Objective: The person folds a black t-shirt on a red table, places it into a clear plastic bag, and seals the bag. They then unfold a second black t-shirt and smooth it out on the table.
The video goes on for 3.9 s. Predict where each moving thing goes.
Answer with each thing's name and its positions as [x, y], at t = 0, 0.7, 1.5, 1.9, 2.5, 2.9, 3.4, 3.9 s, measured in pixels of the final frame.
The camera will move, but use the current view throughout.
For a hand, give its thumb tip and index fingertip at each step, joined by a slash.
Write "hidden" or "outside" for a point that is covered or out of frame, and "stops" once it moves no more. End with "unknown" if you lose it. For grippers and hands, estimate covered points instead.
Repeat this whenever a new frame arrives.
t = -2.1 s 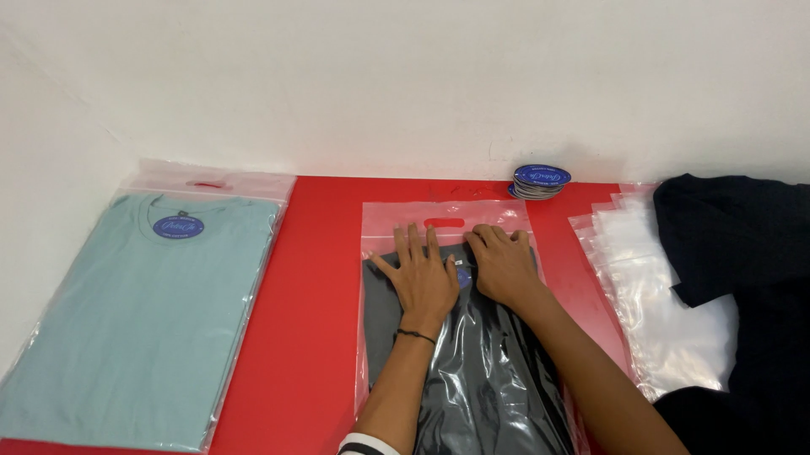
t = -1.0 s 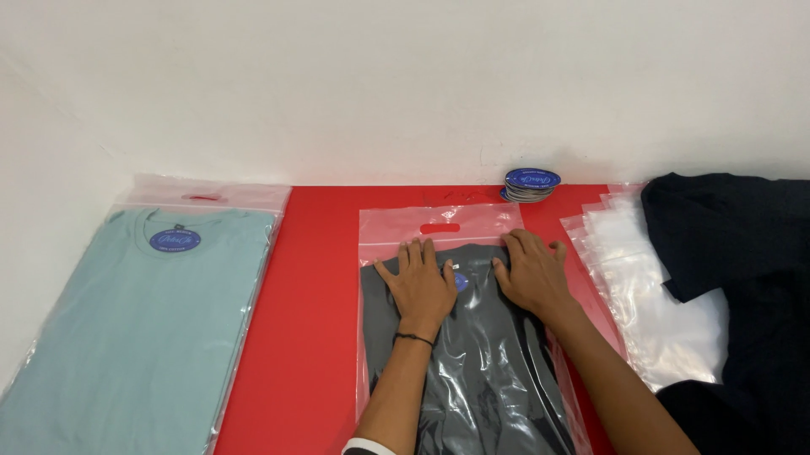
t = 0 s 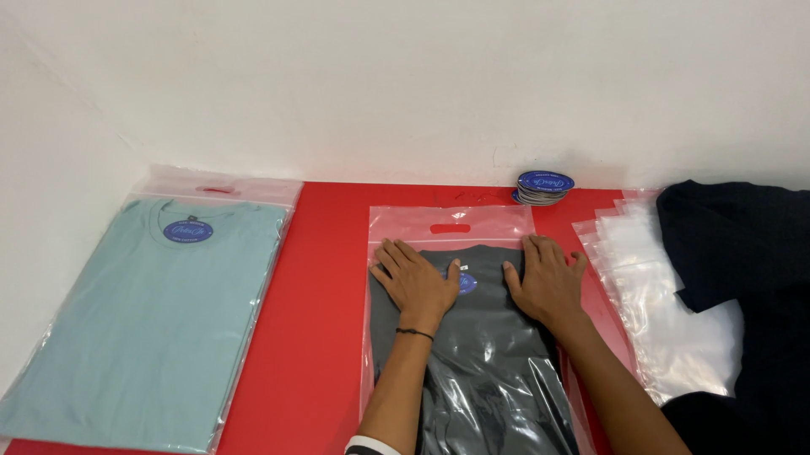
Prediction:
black t-shirt in clear plastic bag: [468, 341] [468, 341] [467, 347] [462, 342] [307, 312] [130, 283] [146, 296] [145, 299]
left hand: [459, 262]/[398, 245] [451, 258]/[389, 240] [391, 312]/[353, 331] [384, 326]/[364, 339] [253, 255]/[232, 247] [62, 234]/[15, 234] [144, 280]/[102, 272] [146, 282]/[104, 276]
right hand: [507, 264]/[526, 238] [509, 262]/[526, 238] [545, 355]/[578, 355] [546, 352]/[558, 339] [390, 313]/[387, 301] [250, 326]/[232, 300] [221, 356]/[210, 316] [226, 362]/[215, 320]

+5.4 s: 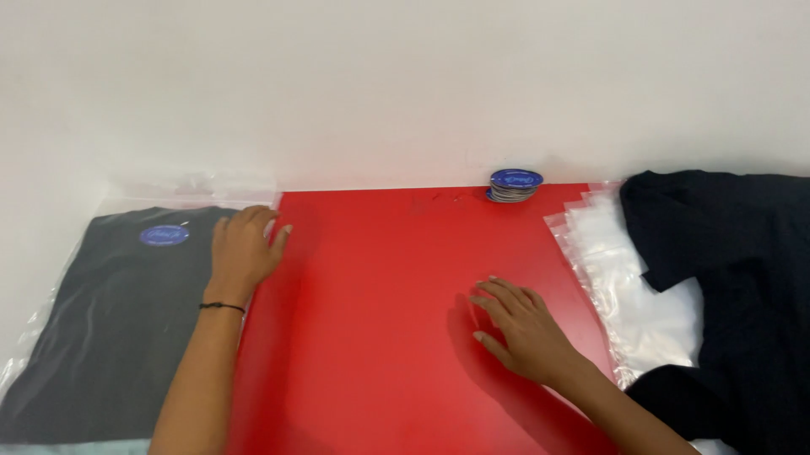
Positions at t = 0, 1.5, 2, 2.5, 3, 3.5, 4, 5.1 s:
loose black t-shirt: [749, 303] outside outside outside outside [776, 368] [643, 375] [582, 330]
left hand: [285, 228]/[275, 216] [629, 286]/[661, 203] [552, 253]/[589, 247] [598, 239]/[613, 204] [615, 207]/[636, 191] [491, 235]/[525, 237] [390, 319]/[411, 293] [356, 245]/[354, 249]
right hand: [477, 334]/[472, 300] [676, 254]/[670, 244] [694, 270]/[729, 252] [771, 232]/[785, 217] [663, 306]/[705, 259] [614, 383]/[601, 348] [649, 324]/[651, 300] [670, 205]/[643, 186]

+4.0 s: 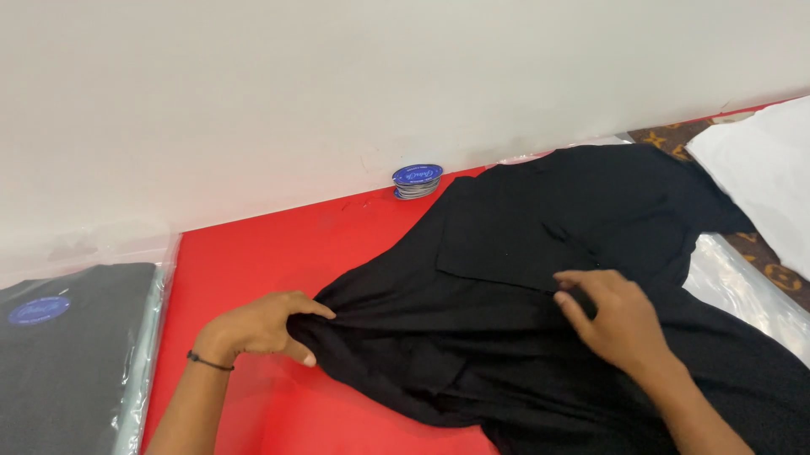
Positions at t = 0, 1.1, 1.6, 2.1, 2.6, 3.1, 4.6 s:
loose black t-shirt: [557, 354] [486, 327] [411, 358] [417, 359] [410, 345] [393, 349] [395, 346]
left hand: [312, 350]/[334, 317] [254, 285]/[254, 289] [197, 423]/[199, 439] [245, 291]/[236, 261] [234, 284]/[226, 278] [217, 298]/[201, 277] [219, 298]/[213, 283]
right hand: [559, 302]/[558, 278] [554, 187]/[529, 173] [412, 238]/[409, 193] [483, 251]/[486, 225] [495, 188]/[504, 185] [409, 236]/[406, 227] [371, 258]/[373, 256]

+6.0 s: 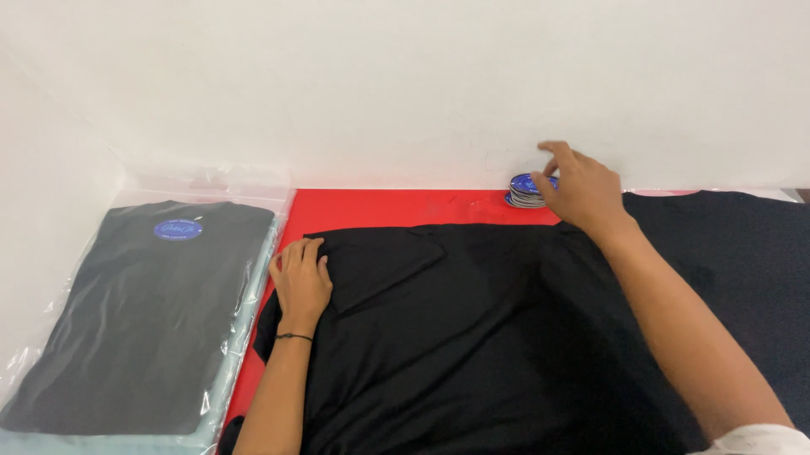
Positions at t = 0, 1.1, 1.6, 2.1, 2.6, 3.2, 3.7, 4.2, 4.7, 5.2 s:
loose black t-shirt: [487, 354] [496, 332] [491, 327] [497, 319] [492, 301] [479, 301] [479, 313] stops
left hand: [323, 258]/[321, 243] [339, 233]/[330, 224] [354, 286]/[337, 253] [350, 286]/[331, 253] [347, 284]/[347, 266] [375, 418]/[383, 375] [372, 435]/[363, 438] [368, 367]/[353, 324] [366, 368]/[349, 321] [368, 375]/[346, 318]
right hand: [537, 176]/[542, 154] [622, 195]/[629, 188] [627, 294]/[675, 269] [703, 232]/[716, 224] [612, 256]/[625, 224] [554, 416]/[560, 406] [579, 438]/[570, 433] [414, 346]/[402, 333] [391, 336]/[392, 333] [398, 337]/[384, 330]

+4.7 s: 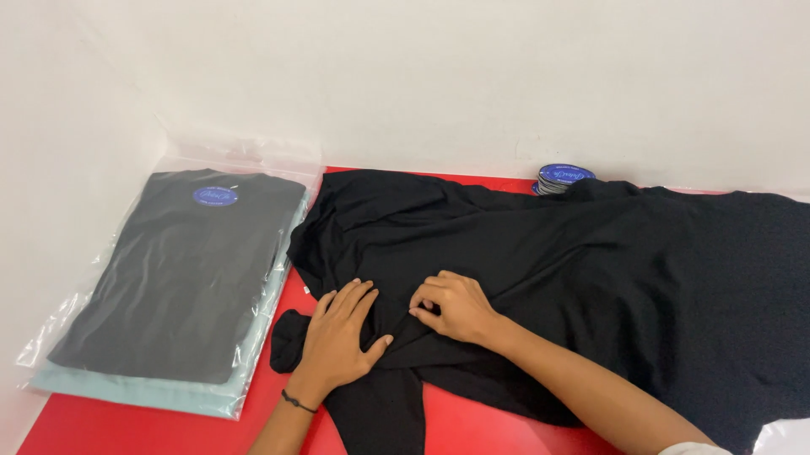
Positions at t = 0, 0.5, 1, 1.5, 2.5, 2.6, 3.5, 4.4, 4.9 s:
left hand: [389, 338]/[376, 292] [391, 345]/[373, 289] [392, 345]/[373, 290] [392, 345]/[373, 290] [392, 345]/[373, 290] [392, 345]/[373, 290] [392, 341]/[372, 289] [364, 289]/[343, 259] [328, 272]/[299, 264]
right hand: [414, 310]/[415, 308] [422, 311]/[409, 303] [431, 306]/[424, 291] [419, 307]/[423, 305] [427, 303]/[432, 301] [428, 303]/[431, 301] [521, 150]/[536, 137] [544, 332]/[540, 288] [678, 289]/[707, 287]

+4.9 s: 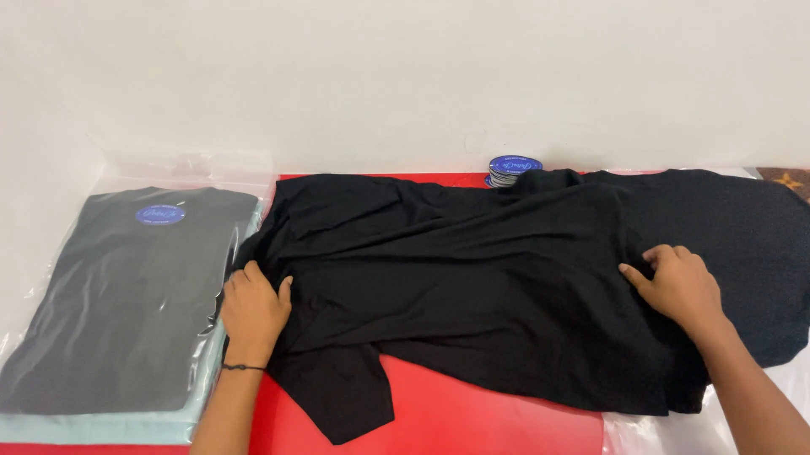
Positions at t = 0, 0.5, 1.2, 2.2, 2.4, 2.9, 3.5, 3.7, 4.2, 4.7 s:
loose black t-shirt: [462, 281] [466, 271] [459, 268] [472, 274] [472, 281] [476, 301] [476, 305] stops
left hand: [287, 281]/[255, 276] [268, 244]/[245, 244] [294, 348]/[247, 342] [219, 292]/[206, 292] [236, 309]/[205, 318] [242, 381]/[231, 391] [254, 304]/[233, 328] [262, 310]/[249, 320] [224, 306]/[197, 340] [206, 304]/[188, 296]
right hand: [624, 267]/[649, 262] [663, 202]/[684, 198] [652, 296]/[672, 308] [722, 295]/[723, 299] [708, 317]/[711, 326] [713, 352]/[727, 359] [709, 348]/[722, 351] [706, 347]/[721, 352] [706, 343]/[719, 346] [713, 358]/[713, 343]

